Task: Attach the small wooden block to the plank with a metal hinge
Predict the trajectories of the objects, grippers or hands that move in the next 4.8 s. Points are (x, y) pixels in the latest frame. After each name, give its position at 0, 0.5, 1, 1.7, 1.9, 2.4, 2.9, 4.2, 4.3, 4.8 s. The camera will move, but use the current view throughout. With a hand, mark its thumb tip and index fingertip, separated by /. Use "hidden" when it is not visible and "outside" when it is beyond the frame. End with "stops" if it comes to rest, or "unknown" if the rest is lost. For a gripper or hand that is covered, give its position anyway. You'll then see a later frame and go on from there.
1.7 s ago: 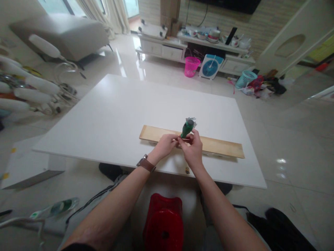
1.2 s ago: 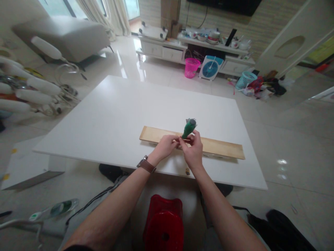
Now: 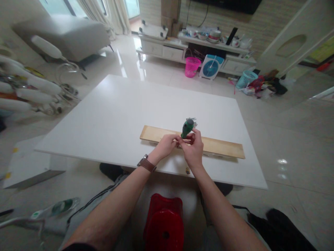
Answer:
green-handled screwdriver: (186, 131) (187, 131) (188, 131) (188, 131) (189, 132) (191, 132) (187, 130) (205, 136) (206, 139) (214, 146)
right hand: (178, 137)/(187, 129) (179, 137)/(187, 130) (179, 137)/(186, 131) (182, 138)/(187, 128) (179, 137)/(187, 132) (181, 138)/(189, 131) (180, 137)/(188, 127) (194, 139)/(197, 131) (195, 142)/(198, 135) (205, 149)/(206, 144)

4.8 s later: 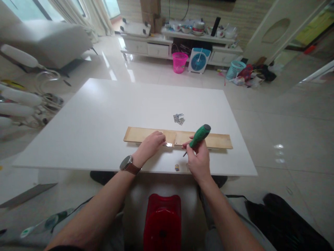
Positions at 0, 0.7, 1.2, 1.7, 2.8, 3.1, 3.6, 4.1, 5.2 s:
green-handled screwdriver: (197, 139) (183, 151) (148, 182) (143, 186) (140, 189) (139, 190) (138, 190) stops
right hand: (188, 144)/(189, 138) (180, 162)/(177, 156) (156, 189)/(152, 185) (151, 193)/(146, 189) (149, 195)/(142, 189) (148, 194)/(142, 189) (147, 194)/(141, 190) stops

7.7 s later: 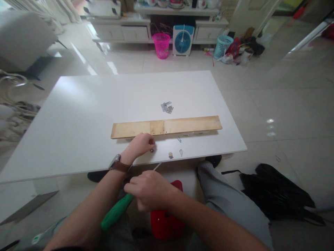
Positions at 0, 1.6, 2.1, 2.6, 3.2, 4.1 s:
green-handled screwdriver: (126, 201) (128, 213) (141, 193) (150, 180) (174, 136) (176, 132)
small metal hinge: (152, 150) (154, 151) (155, 149) (156, 147) (157, 143) (163, 139)
left hand: (152, 144)/(152, 148) (151, 151)/(154, 149) (152, 151)/(155, 147) (153, 154)/(157, 147) (157, 148)/(160, 138) (162, 137)/(162, 135)
right hand: (133, 198)/(129, 193) outside/(117, 212) unknown

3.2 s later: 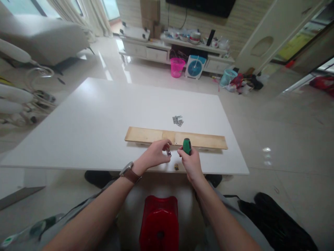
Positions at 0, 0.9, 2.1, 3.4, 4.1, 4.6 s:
green-handled screwdriver: (187, 149) (189, 145) (207, 143) (204, 145) (209, 144) (208, 144)
small metal hinge: (169, 152) (175, 150) (170, 144) hidden hidden hidden
left hand: (168, 157)/(171, 148) (175, 148)/(175, 146) (167, 144)/(168, 146) (175, 147)/(179, 154) (180, 160)/(182, 157) (180, 158)/(180, 157)
right hand: (177, 149)/(179, 150) (176, 144)/(181, 145) (201, 141)/(204, 143) (206, 133)/(210, 136) (214, 134)/(217, 137) (212, 134)/(215, 137)

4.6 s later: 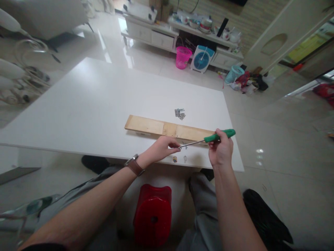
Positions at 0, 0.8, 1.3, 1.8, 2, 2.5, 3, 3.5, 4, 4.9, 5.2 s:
green-handled screwdriver: (210, 139) (206, 139) (203, 136) (203, 135) (202, 135) (210, 135) (225, 136) (227, 137) (220, 134) (209, 133) (207, 133)
small wooden block: (169, 130) (169, 130) (169, 130) (169, 130) (169, 130) (169, 130) (166, 128) (164, 126) (161, 124) stops
small screw: (180, 147) (175, 147) (174, 145) (173, 142) (173, 143) (176, 142) (189, 138) (191, 138) (185, 134) (177, 133) (177, 134)
left hand: (180, 151)/(180, 150) (174, 148)/(174, 151) (172, 146)/(172, 150) (171, 143)/(171, 147) (171, 144)/(170, 148) (166, 142)/(173, 139) (174, 132)/(175, 119) (166, 130)/(170, 118) (166, 129)/(167, 128) (170, 135)/(168, 134) (171, 135)/(169, 134)
right hand: (216, 129)/(218, 133) (211, 129)/(214, 132) (207, 128)/(210, 131) (204, 128)/(210, 131) (203, 128)/(209, 131) (215, 127)/(220, 132) (233, 131)/(238, 135) (236, 130)/(240, 135) (230, 126)/(233, 134) (212, 127)/(219, 129) (208, 128)/(216, 130)

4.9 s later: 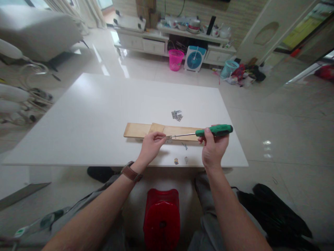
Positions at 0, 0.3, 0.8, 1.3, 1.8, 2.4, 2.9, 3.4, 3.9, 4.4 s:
green-handled screwdriver: (204, 132) (202, 133) (195, 135) (188, 128) (189, 123) (189, 122) (187, 124) (187, 122) (187, 121) (191, 120)
small screw: (173, 136) (173, 137) (173, 138) (176, 136) (180, 137) (180, 138) (180, 139) (181, 137) (184, 137) (186, 139)
right hand: (206, 126)/(214, 127) (202, 127)/(211, 128) (190, 133)/(199, 130) (182, 130)/(190, 125) (184, 124)/(190, 117) (183, 125)/(189, 118) (181, 127)/(186, 120) (182, 126)/(185, 114) (183, 126)/(187, 108) (189, 123)/(191, 105)

